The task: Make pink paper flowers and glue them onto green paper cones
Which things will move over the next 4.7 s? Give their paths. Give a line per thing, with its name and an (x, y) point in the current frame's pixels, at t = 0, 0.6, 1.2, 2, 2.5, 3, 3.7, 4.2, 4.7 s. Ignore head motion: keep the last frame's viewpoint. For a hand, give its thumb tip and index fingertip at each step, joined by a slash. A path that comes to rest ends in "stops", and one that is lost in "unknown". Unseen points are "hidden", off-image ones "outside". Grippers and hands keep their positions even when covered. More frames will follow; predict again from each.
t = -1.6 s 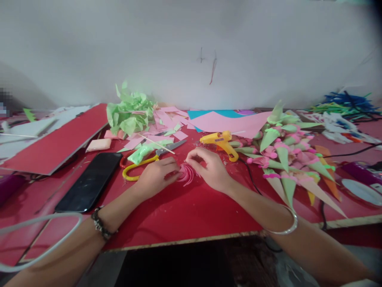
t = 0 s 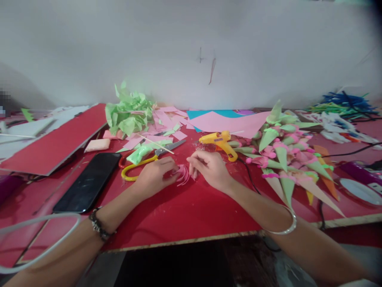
pink paper flower: (184, 174) (185, 175) (183, 173) (184, 172) (184, 174) (186, 176) (187, 175) (187, 175) (181, 166)
left hand: (178, 173)/(176, 175) (179, 174)/(175, 177) (179, 173)/(175, 176) (180, 172)/(175, 175) (179, 174)/(175, 176) (179, 174)/(175, 176) (180, 174)/(175, 176) (180, 174)/(176, 176) (173, 167)/(177, 167)
right hand: (188, 159)/(193, 170) (183, 167)/(182, 169) (183, 167)/(181, 164) (188, 159)/(192, 166) (184, 170)/(182, 171) (183, 170)/(182, 173) (183, 171)/(184, 175) (183, 173)/(190, 178) (181, 175)/(178, 160)

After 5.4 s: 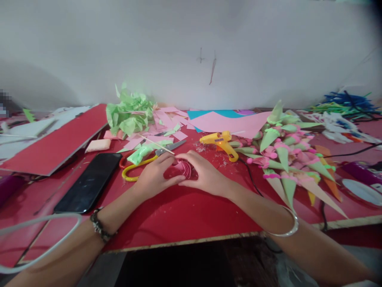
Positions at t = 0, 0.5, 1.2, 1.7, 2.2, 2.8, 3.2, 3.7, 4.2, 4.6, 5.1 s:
pink paper flower: (184, 168) (183, 167) (186, 166) (187, 173) (187, 172) (180, 170) (177, 169) (177, 169) (177, 171) (178, 173) (177, 175)
left hand: (183, 176)/(177, 169) (178, 169)/(179, 170) (182, 177)/(181, 156) (189, 186)/(187, 152) (189, 181)/(186, 151) (186, 178)/(186, 152) (184, 174)/(182, 164) (181, 174)/(180, 167) (183, 174)/(182, 168) (185, 177)/(184, 171) (183, 182)/(182, 173)
right hand: (180, 181)/(174, 159) (180, 180)/(175, 156) (182, 175)/(178, 157) (179, 182)/(178, 166) (180, 178)/(182, 169) (177, 188)/(177, 163) (182, 175)/(180, 164) (181, 174)/(179, 166) (181, 171)/(176, 167) (181, 176)/(178, 173) (178, 181)/(178, 175)

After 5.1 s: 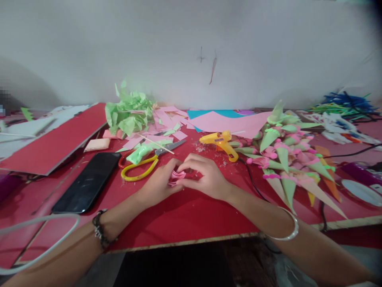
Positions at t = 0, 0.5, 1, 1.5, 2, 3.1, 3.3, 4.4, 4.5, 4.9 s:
pink paper flower: (177, 175) (176, 174) (173, 170) (179, 166) (179, 166) (179, 171) (181, 172) (186, 167) stops
left hand: (182, 182)/(181, 173) (184, 181)/(182, 165) (185, 176)/(180, 151) (183, 174)/(179, 150) (182, 175)/(184, 154) (179, 178)/(184, 154) (177, 179)/(185, 157) (182, 171)/(187, 163) (181, 169)/(187, 161) (178, 169)/(186, 163)
right hand: (178, 181)/(178, 175) (180, 175)/(179, 172) (177, 185)/(175, 164) (180, 177)/(182, 165) (181, 179)/(182, 154) (179, 188)/(172, 159) (179, 194)/(172, 159) (184, 176)/(177, 161) (185, 176)/(177, 160) (180, 178)/(179, 164)

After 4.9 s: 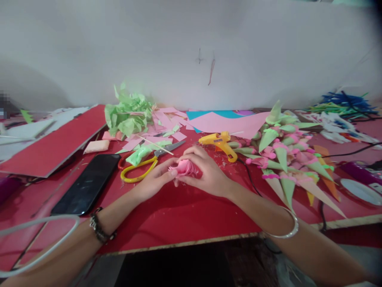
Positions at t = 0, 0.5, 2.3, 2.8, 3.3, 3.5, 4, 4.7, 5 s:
green paper cone: hidden hidden hidden hidden hidden (186, 145) (185, 165) (191, 177) (188, 178)
right hand: (179, 179)/(178, 165) (179, 183)/(177, 167) (180, 184)/(179, 172) (181, 180)/(182, 170) (182, 173)/(185, 154) (189, 162)/(190, 145) (187, 166)/(182, 162) (178, 192)/(174, 153) (176, 191)/(172, 150)

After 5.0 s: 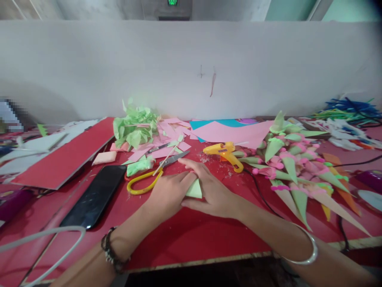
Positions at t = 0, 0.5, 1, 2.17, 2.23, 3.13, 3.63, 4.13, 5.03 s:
green paper cone: (195, 190) (195, 208) (180, 172) (174, 167) (174, 166) (168, 158) (174, 164) stops
yellow hot glue gun: (224, 152) (224, 152) (224, 152) (221, 151) (221, 151) (226, 145) (213, 156) (210, 160) (210, 160)
left hand: (187, 188)/(190, 186) (197, 227)/(195, 226) (194, 185)/(184, 194) (188, 178)/(181, 181) (187, 177)/(181, 180) (176, 163)/(174, 161) (173, 166)/(177, 164) (171, 168)/(178, 160) (170, 168)/(175, 159)
right hand: (183, 204)/(179, 163) (192, 230)/(191, 215) (225, 142)/(238, 124) unknown

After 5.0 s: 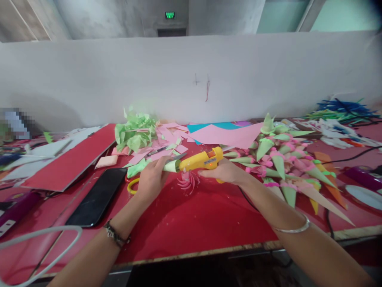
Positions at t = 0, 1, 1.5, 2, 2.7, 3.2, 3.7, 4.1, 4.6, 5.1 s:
left hand: (168, 169)/(172, 160) (167, 170)/(168, 163) (166, 171)/(167, 168) (166, 173)/(171, 169) (165, 171)/(166, 170) (167, 173)/(172, 167) (168, 173)/(173, 164) (170, 170)/(170, 167) (171, 173)/(172, 170) (174, 172)/(171, 170)
right hand: (199, 175)/(195, 169) (202, 169)/(203, 165) (203, 169)/(205, 167) (202, 167)/(206, 166) (201, 169)/(213, 170) (202, 167)/(214, 170) (198, 166)/(207, 168) (196, 167)/(196, 163) (195, 172)/(194, 168) (194, 176)/(193, 173)

